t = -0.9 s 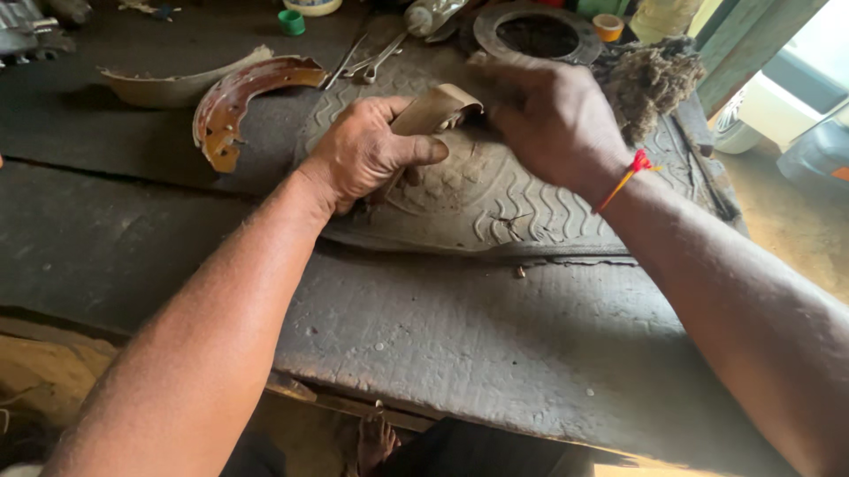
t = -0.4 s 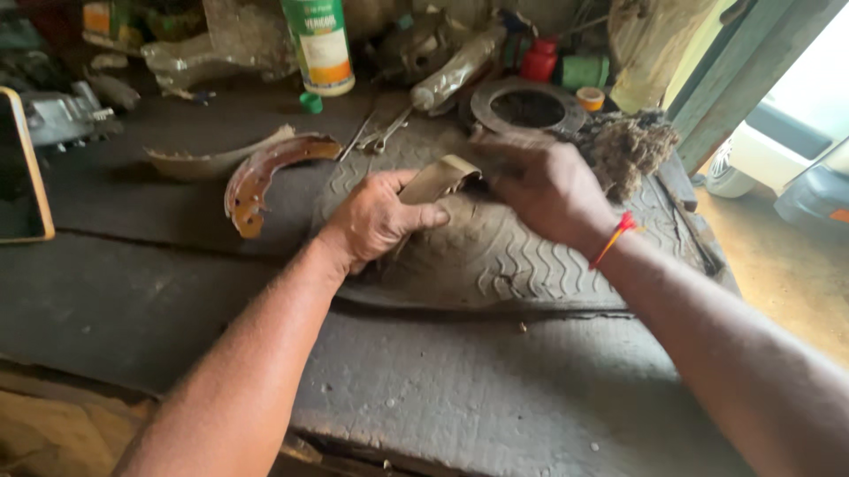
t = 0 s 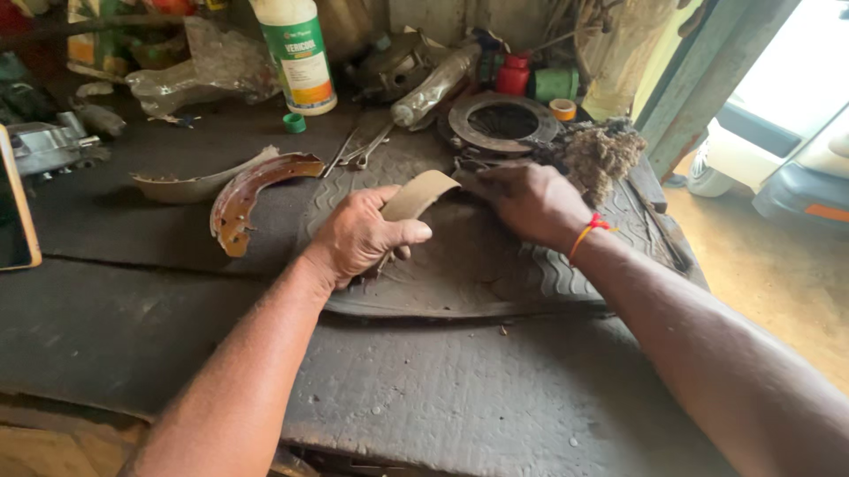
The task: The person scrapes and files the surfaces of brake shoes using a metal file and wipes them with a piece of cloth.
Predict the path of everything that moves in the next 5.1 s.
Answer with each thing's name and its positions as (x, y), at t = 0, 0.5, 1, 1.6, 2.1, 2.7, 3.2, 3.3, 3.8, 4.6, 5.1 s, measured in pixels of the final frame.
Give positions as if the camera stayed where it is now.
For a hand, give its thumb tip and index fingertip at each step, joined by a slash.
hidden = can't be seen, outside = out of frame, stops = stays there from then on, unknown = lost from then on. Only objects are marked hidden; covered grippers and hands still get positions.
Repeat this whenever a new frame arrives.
curved brake shoe with tan lining: (405, 205) (422, 216) (392, 196) (388, 197) (391, 195) (389, 202) (385, 198) (383, 200) (386, 198) (380, 181) (354, 146)
long flat metal file blade: (483, 189) (482, 185) (496, 201) (562, 280) (564, 269) (560, 277) (545, 283) (555, 278) (534, 289) (532, 287) (510, 297)
left hand: (428, 231)/(430, 217) (426, 254)/(443, 224) (377, 227)/(385, 202) (384, 227)/(383, 197) (378, 228)/(381, 201) (379, 226)/(379, 198) (378, 226)/(378, 197) (378, 226)/(378, 195) (380, 227)/(380, 200) (368, 212)/(368, 188) (351, 161)/(352, 167)
right hand: (473, 180)/(474, 167) (486, 179)/(483, 163) (502, 218)/(498, 191) (491, 221)/(462, 175) (485, 213)/(466, 168) (485, 222)/(464, 183) (481, 223)/(451, 195) (474, 220)/(449, 187) (473, 219)/(457, 179) (477, 228)/(462, 188) (541, 193)/(551, 155)

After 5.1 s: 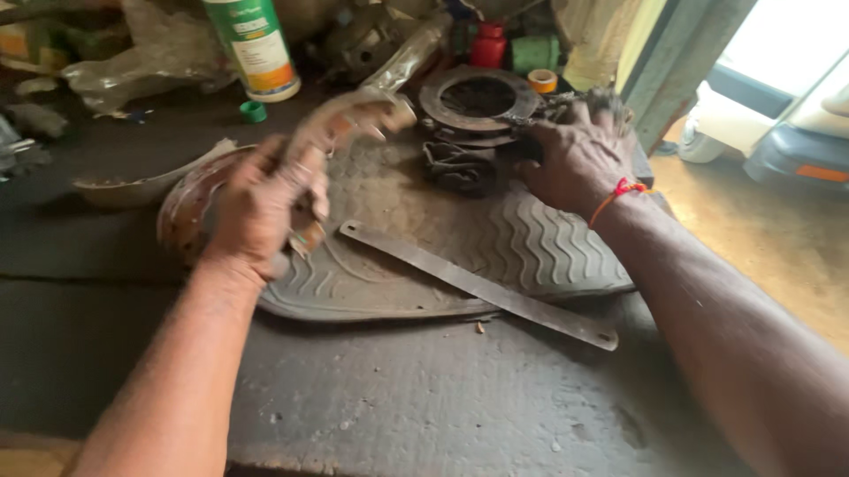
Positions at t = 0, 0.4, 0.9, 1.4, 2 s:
curved brake shoe with tan lining: (316, 135) (384, 187) (385, 235) (384, 216) (384, 190)
dirty frayed cloth rag: (590, 122) (539, 113) (409, 192) (382, 217) (495, 143)
left hand: (312, 152)/(317, 158) (352, 171)/(380, 200) (390, 217)/(387, 208) (369, 208)/(389, 194) (362, 175)/(386, 200)
right hand: (523, 174)/(531, 133) (533, 121)/(550, 82) (447, 208)/(435, 176) (420, 231)/(372, 177) (512, 135)/(517, 124)

